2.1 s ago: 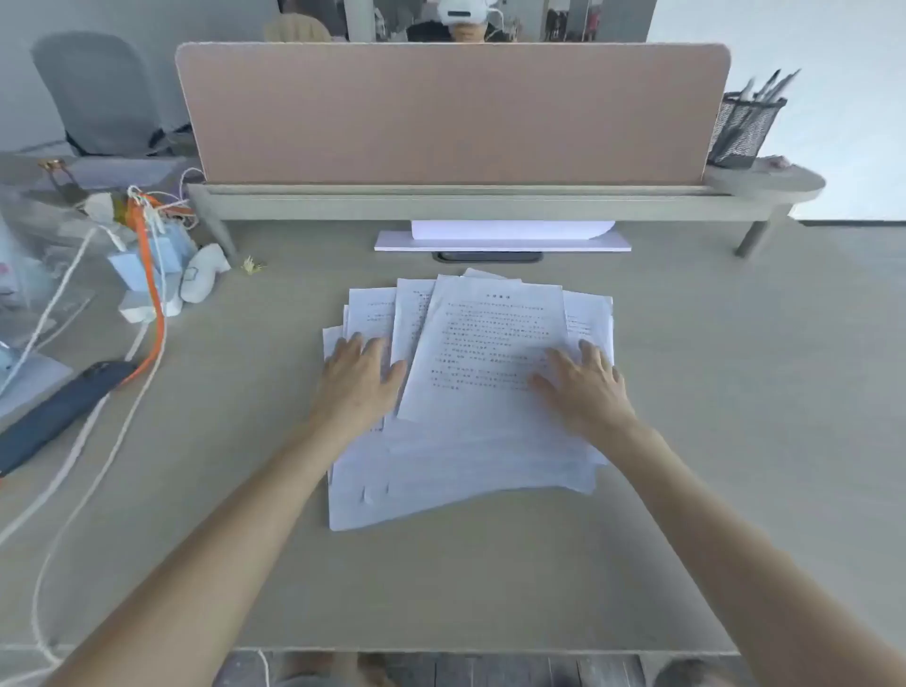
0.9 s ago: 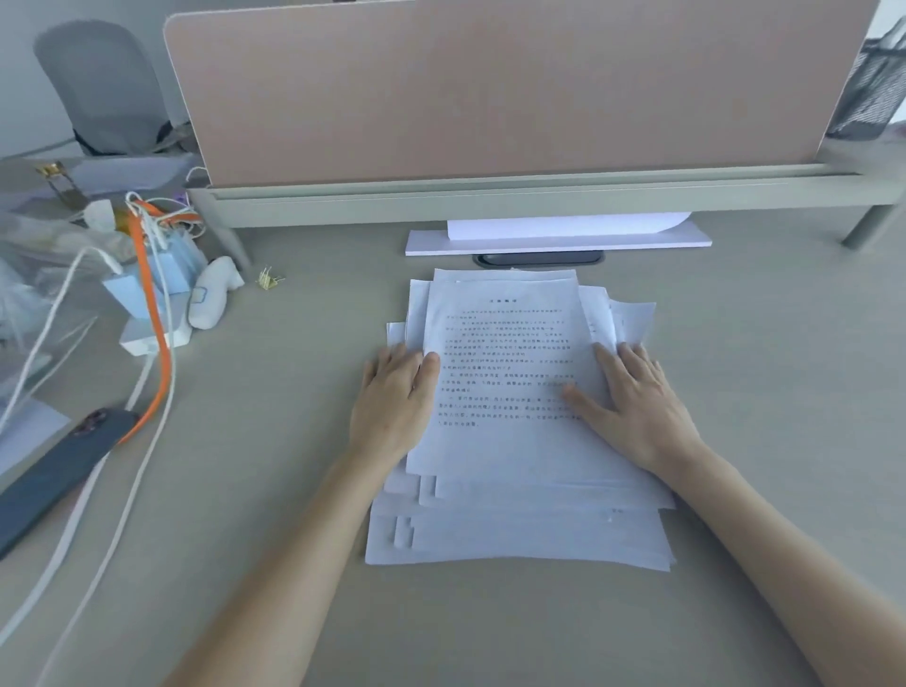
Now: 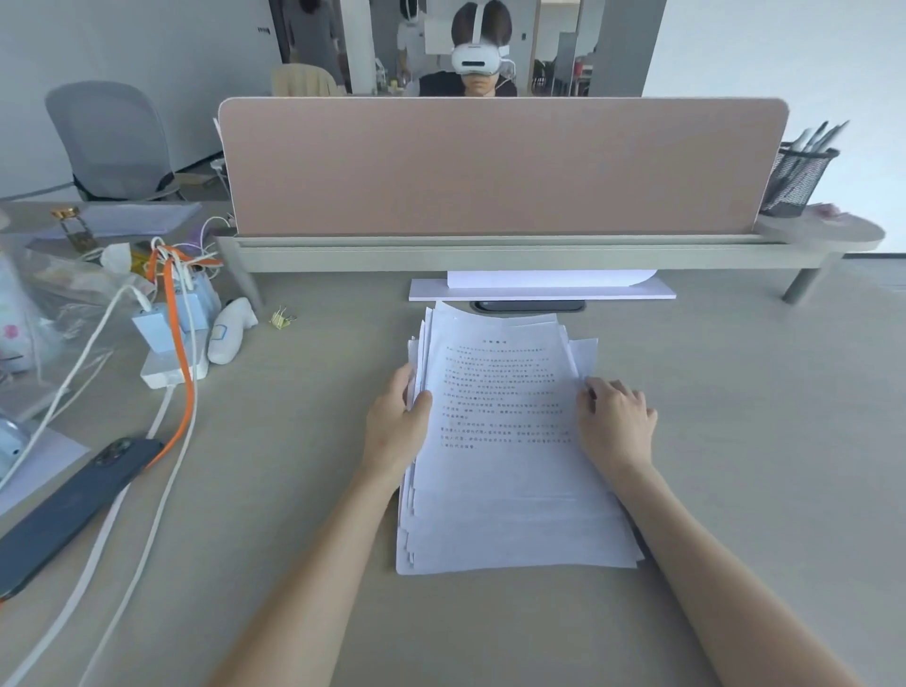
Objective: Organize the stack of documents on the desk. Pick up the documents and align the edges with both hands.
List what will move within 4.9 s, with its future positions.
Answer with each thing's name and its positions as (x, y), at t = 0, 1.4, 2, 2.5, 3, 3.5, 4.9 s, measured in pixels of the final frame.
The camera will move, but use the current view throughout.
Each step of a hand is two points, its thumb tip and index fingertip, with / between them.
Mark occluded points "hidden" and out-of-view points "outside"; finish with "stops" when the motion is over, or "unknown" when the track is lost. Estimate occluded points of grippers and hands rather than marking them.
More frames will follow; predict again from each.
stack of white printed documents: (503, 439) (504, 316) (507, 328) (509, 338) (508, 314) (504, 330) (508, 331)
left hand: (425, 392)/(411, 360) (450, 309)/(435, 298) (451, 293)/(443, 268) (445, 301)/(450, 291) (454, 291)/(451, 280) (459, 345)/(454, 329) (469, 363)/(461, 344)
right hand: (594, 395)/(587, 408) (602, 303)/(599, 249) (617, 218)/(626, 181) (600, 277)/(595, 262) (565, 301)/(564, 299) (567, 325)/(561, 317) (605, 245)/(608, 219)

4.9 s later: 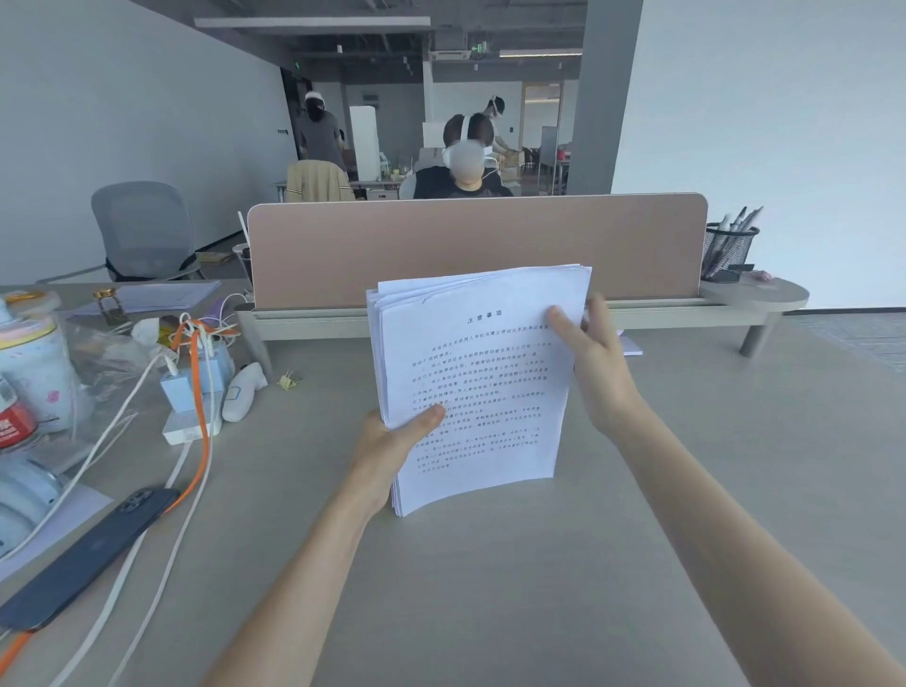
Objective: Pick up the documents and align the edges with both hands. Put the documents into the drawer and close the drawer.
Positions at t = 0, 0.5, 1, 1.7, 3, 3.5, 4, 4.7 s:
stack of white printed documents: (477, 382) (468, 367) (484, 387) (812, 629) outside outside outside outside
left hand: (446, 410)/(440, 395) (441, 407)/(441, 402) (461, 412)/(459, 413) (741, 623)/(699, 606) outside outside outside outside
right hand: (548, 313)/(552, 292) (527, 401)/(518, 375) (545, 411)/(550, 406) outside outside outside outside unknown

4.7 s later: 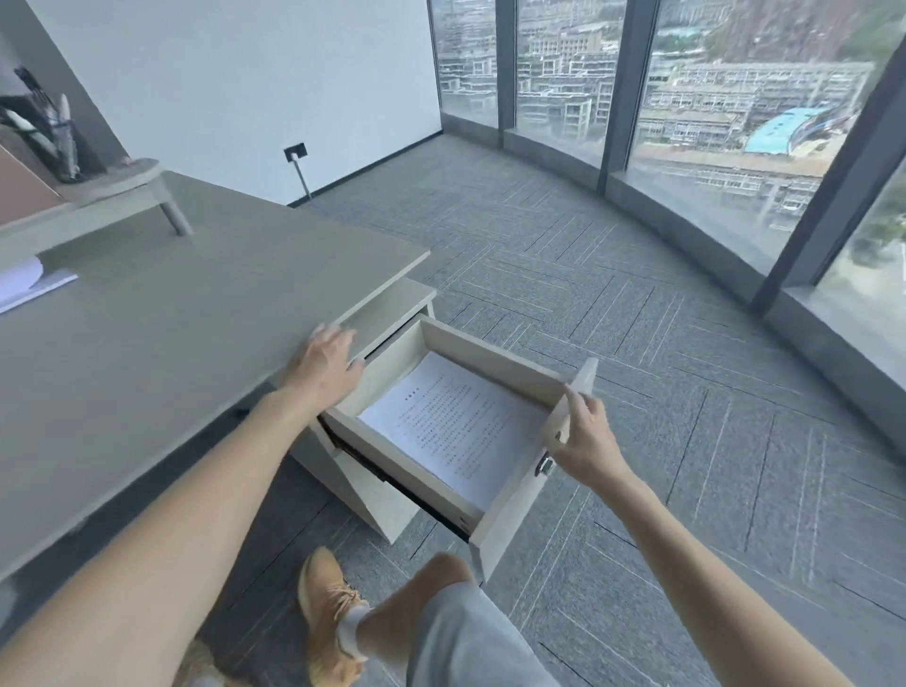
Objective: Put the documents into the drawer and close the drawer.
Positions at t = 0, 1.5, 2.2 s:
light gray cabinet drawer: (470, 436) (391, 382) (384, 369)
left hand: (356, 358)/(349, 335) (307, 346)/(336, 293) (309, 347)/(335, 293)
right hand: (552, 440)/(566, 389) (386, 378)/(417, 347) (369, 365)/(406, 331)

